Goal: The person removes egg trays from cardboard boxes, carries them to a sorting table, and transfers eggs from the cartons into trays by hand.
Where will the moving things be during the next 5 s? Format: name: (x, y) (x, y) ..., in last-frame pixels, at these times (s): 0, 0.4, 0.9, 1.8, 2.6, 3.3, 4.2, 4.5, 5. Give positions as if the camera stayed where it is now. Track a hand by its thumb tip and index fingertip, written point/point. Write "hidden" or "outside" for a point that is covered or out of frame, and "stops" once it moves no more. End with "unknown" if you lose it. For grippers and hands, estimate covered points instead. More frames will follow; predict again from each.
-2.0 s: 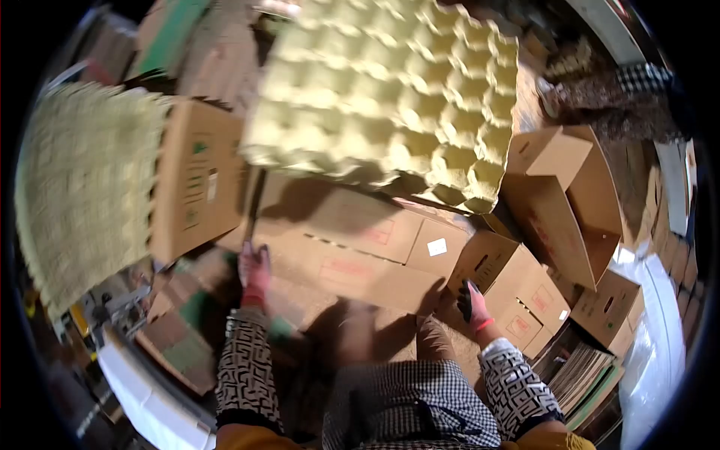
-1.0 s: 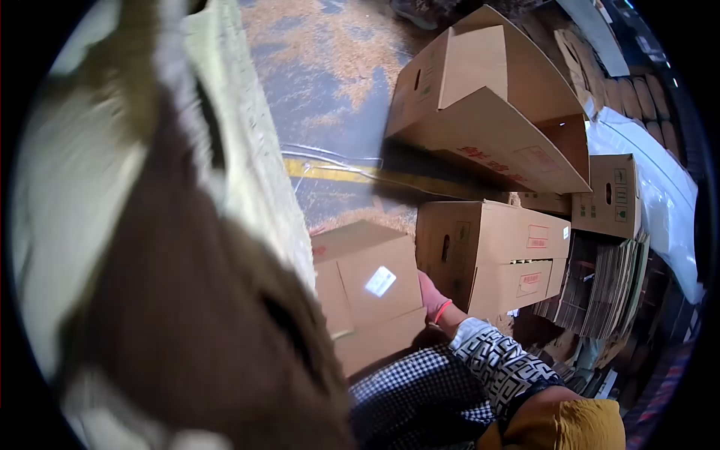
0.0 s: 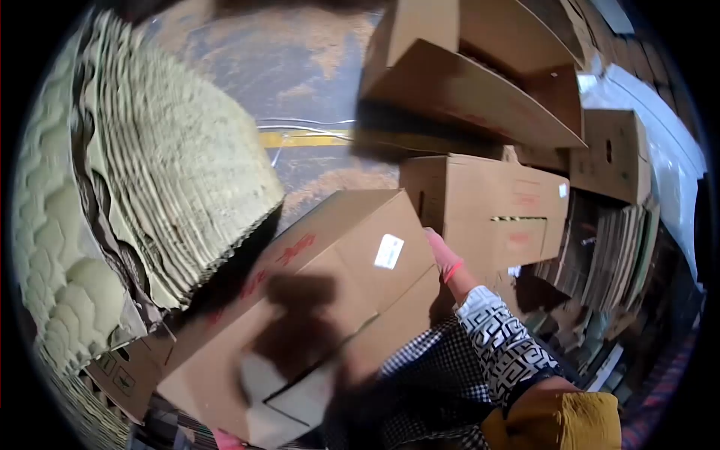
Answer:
brown cardboard egg box with white label: (309, 315) (394, 407) (582, 267) (624, 235) (621, 253) (655, 260) stops
pair of empty yellow pulp egg trays: hidden hidden hidden hidden (609, 255) (627, 238) hidden hidden hidden
left hand: (216, 394)/(213, 389) (230, 421)/(227, 410) (445, 276)/(431, 253) (619, 283)/(612, 259) (607, 310)/(600, 296) (594, 252)/(561, 250) unknown
right hand: (409, 232)/(400, 238) (536, 324)/(519, 322) (629, 241)/(620, 237) (631, 239)/(628, 230) (609, 248)/(609, 237) (659, 259)/(659, 241) unknown

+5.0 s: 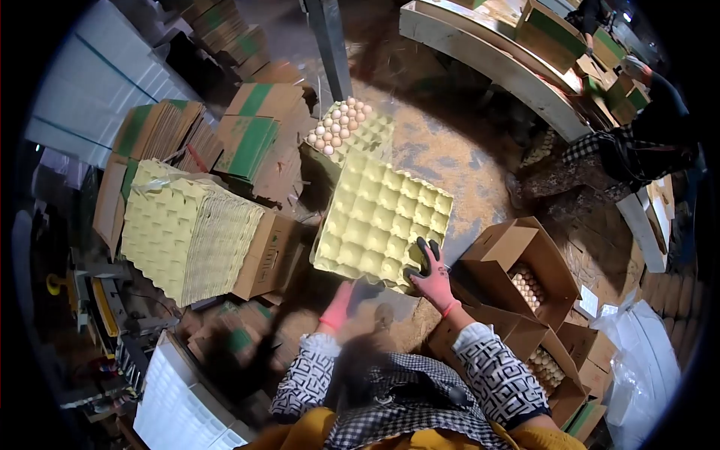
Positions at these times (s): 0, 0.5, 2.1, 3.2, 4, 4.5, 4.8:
pair of empty yellow pulp egg trays: (382, 223) (387, 219) hidden hidden (182, 217) stops
stack of yellow pulp trays with eggs: hidden hidden (486, 347) (530, 369) outside outside (215, 447)
left hand: (368, 280)/(376, 275) (326, 245)/(331, 237) (522, 330)/(521, 326) (574, 360)/(563, 362) outside outside outside
right hand: (412, 276)/(424, 243) (409, 273)/(414, 245) (473, 389)/(473, 383) (512, 424)/(511, 412) outside (152, 447)/outside (170, 430)/(178, 431)

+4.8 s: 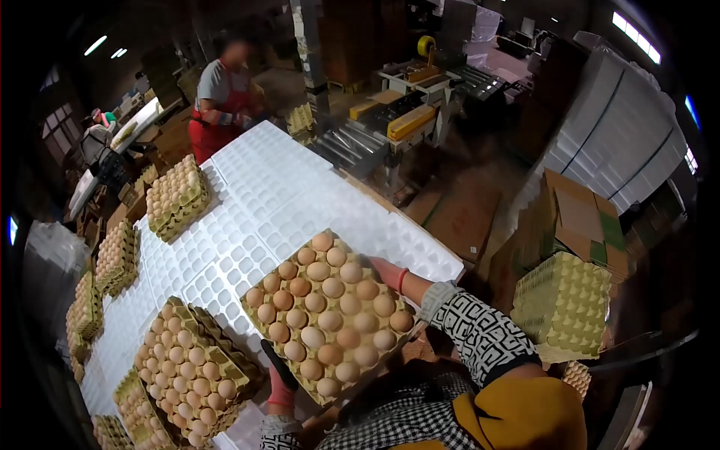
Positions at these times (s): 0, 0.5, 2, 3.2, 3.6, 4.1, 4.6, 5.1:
handful of brown eggs: hidden hidden (337, 214) (295, 238) stops
handful of brown eggs: hidden hidden hidden (276, 292) (238, 278) (272, 288) (229, 266) (267, 232)
handful of pale brown eggs: hidden hidden hidden (352, 275) (335, 292) (311, 255) (303, 248) (295, 219)
left hand: (269, 344)/(283, 333) (285, 342)/(262, 337) (307, 268)/(298, 248) (273, 286)/(272, 259) (242, 263)/(246, 252) (256, 277)/(256, 271) (211, 243)/(220, 246) (265, 217)/(257, 219)
right hand: (361, 259)/(352, 265) (428, 263)/(443, 247) (337, 205)/(332, 207) (356, 282)/(343, 264) (345, 301)/(333, 281) (316, 271)/(297, 258) (311, 249)/(292, 243) (284, 218)/(283, 203)

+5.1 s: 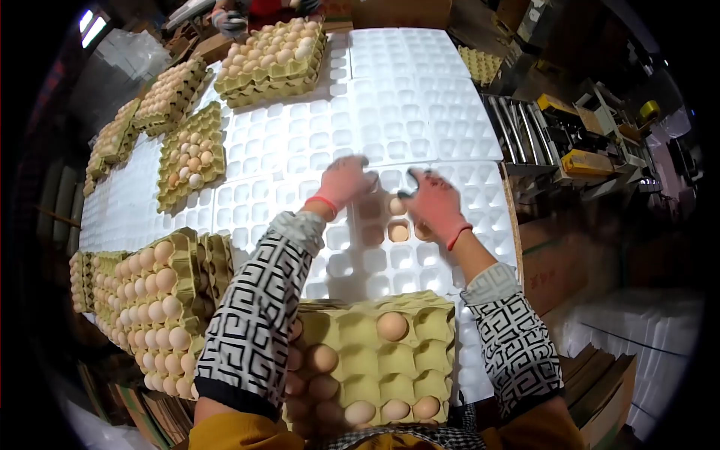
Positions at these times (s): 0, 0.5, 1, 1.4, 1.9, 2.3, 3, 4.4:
handful of brown eggs: hidden hidden hidden (284, 334) (267, 338) (242, 396) (247, 373) (202, 338)
handful of brown eggs: hidden hidden hidden hidden hidden hidden (319, 369) (337, 399)
left hand: (376, 172)/(364, 163) (388, 154)/(388, 142) (271, 302)/(271, 263) (283, 362)/(265, 328) (271, 339)/(251, 316) (237, 383)/(247, 374) (228, 366)/(237, 345) (180, 329)/(201, 313)
right hand: (402, 197)/(414, 172) (425, 215)/(441, 193) (414, 222)/(428, 191) (417, 222)/(431, 198) (434, 229)/(443, 200) (429, 238)/(423, 211) (321, 381)/(299, 344) (339, 441)/(325, 408)

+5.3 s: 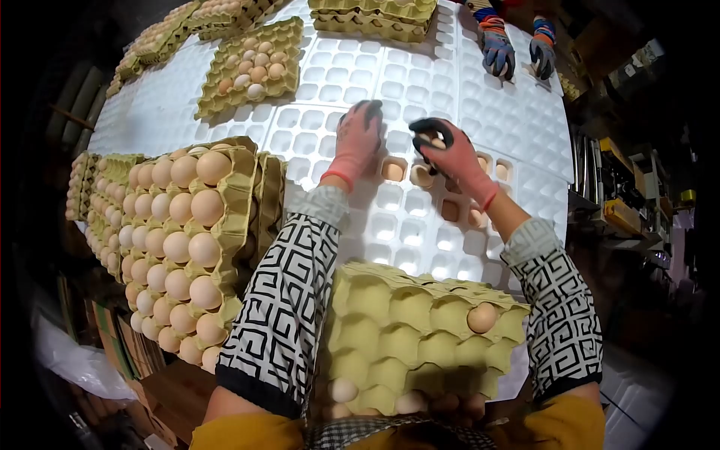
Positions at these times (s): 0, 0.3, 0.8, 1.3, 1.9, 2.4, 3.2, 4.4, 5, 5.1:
handful of brown eggs: (432, 141) (423, 145) (423, 161) stops
handful of brown eggs: hidden hidden hidden (349, 408) (364, 442) (438, 439) (544, 210) (527, 196) stops
handful of brown eggs: hidden hidden hidden hidden (550, 420) (523, 447) (569, 227) (551, 216) stops
handful of brown eggs: hidden hidden hidden hidden hidden hidden hidden (381, 424) (311, 434) (260, 423)
handful of pale brown eggs: hidden hidden hidden hidden hidden hidden hidden outside (395, 449) (392, 438)
left hand: (376, 116)/(377, 100) (386, 142)/(385, 119) (400, 127)/(398, 126) (331, 398)/(338, 364) outside/(384, 427) outside/(436, 440) (554, 217)/(543, 201) (345, 423)/(366, 391) outside/(304, 415) (261, 436)/(268, 401)
right hand: (416, 148)/(415, 131) (416, 143)/(416, 119) (512, 227)/(517, 199) (555, 294)/(561, 269) (535, 432)/(551, 399) outside/(529, 426) (563, 234)/(578, 223) (456, 439)/(471, 407) outside/(408, 442) outside/(401, 432)

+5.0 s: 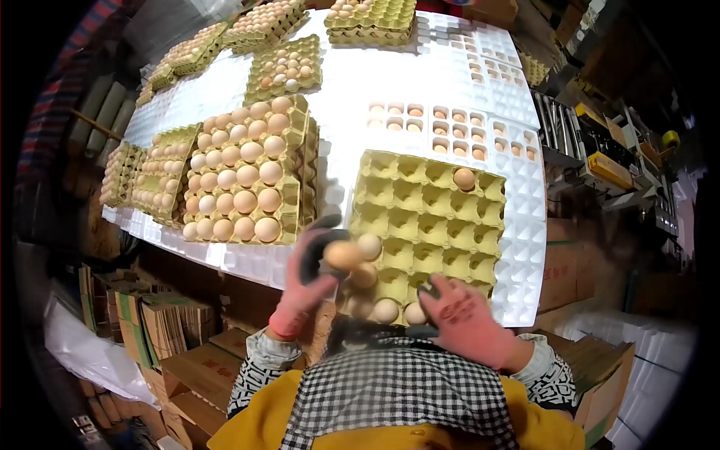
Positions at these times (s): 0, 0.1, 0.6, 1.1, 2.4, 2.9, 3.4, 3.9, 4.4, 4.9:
handful of brown eggs: (343, 255) (303, 242) (369, 249) (359, 219) (533, 168) (504, 170) stops
handful of pale brown eggs: (419, 313) (415, 314) (456, 303) (536, 225) hidden (525, 170) stops
handful of brown eggs: (362, 288) (362, 288) (362, 288) (362, 288) (362, 288) (362, 288) (362, 288) (360, 306) (498, 232) (543, 190)
brown egg: hidden hidden hidden (475, 317) (475, 317) (475, 317) (475, 317) (469, 319) (552, 232) (555, 194)
left hand: (339, 279)/(339, 236) (302, 250)/(312, 224) (366, 261)/(371, 230) (361, 213)/(361, 201) (540, 172)/(537, 159) (523, 118)/(523, 109) (350, 296)/(364, 256) (349, 330)/(356, 296) (502, 250)/(512, 211) (544, 201)/(546, 183)
right hand: (428, 321)/(429, 295) (426, 327)/(422, 302) (461, 321)/(463, 314) (538, 245)/(541, 209) (559, 194)/(565, 188) (573, 237)/(580, 223) (417, 331)/(412, 294) (470, 342)/(479, 302) (557, 239)/(560, 229) (553, 191)/(560, 186)

